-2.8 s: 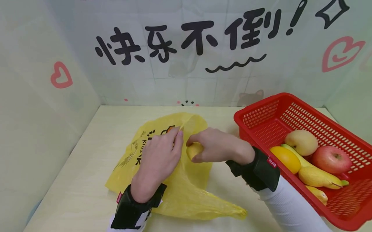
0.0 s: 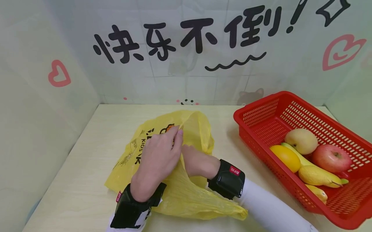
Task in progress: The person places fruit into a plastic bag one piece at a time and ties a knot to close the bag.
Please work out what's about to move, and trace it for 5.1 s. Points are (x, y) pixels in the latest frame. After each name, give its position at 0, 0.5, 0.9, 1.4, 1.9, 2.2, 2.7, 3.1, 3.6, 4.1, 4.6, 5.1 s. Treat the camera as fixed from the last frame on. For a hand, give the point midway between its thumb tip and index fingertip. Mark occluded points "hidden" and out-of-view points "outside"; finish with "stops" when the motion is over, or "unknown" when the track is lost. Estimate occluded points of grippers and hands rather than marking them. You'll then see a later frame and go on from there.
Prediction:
right hand: (183, 161) (184, 148) (197, 137) (226, 125) (257, 121) (267, 128) (266, 139) (262, 146) (264, 148) (264, 151) stops

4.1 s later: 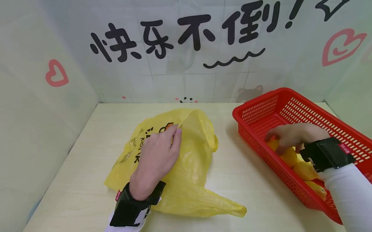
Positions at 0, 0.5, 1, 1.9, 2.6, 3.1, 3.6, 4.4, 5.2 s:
orange: (284, 153) (284, 153) (285, 152) (289, 133) (258, 132) (232, 141) (207, 150) (185, 152) hidden
right hand: (264, 149) (264, 150) (266, 150) (274, 133) (245, 135) (221, 142) (200, 150) (178, 151) (168, 149)

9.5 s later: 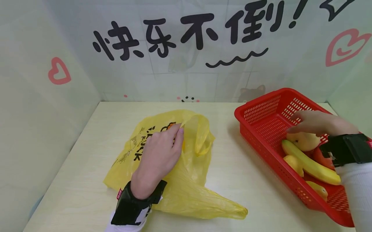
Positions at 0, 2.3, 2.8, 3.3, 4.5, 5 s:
round pale pear: (303, 139) (308, 132) (311, 124) (283, 121) (211, 149) (195, 153)
right hand: (282, 127) (293, 127) (299, 120) (270, 122) (202, 146) (185, 151)

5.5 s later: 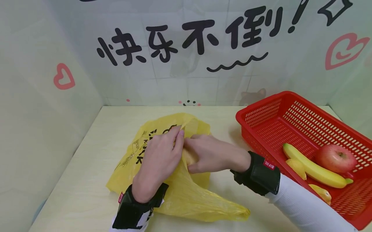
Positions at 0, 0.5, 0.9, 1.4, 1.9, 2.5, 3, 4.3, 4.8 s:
right hand: (182, 156) (180, 160) (172, 160) (170, 152) (171, 150) (170, 151) (170, 153) (208, 135) (249, 124)

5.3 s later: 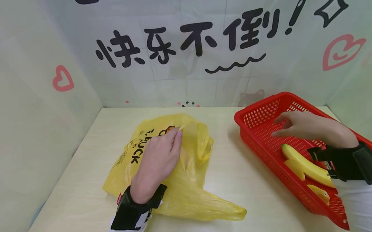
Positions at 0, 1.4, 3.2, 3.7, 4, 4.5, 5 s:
yellow banana: (312, 170) hidden (309, 171) (309, 166) (307, 158) (304, 146) (280, 143)

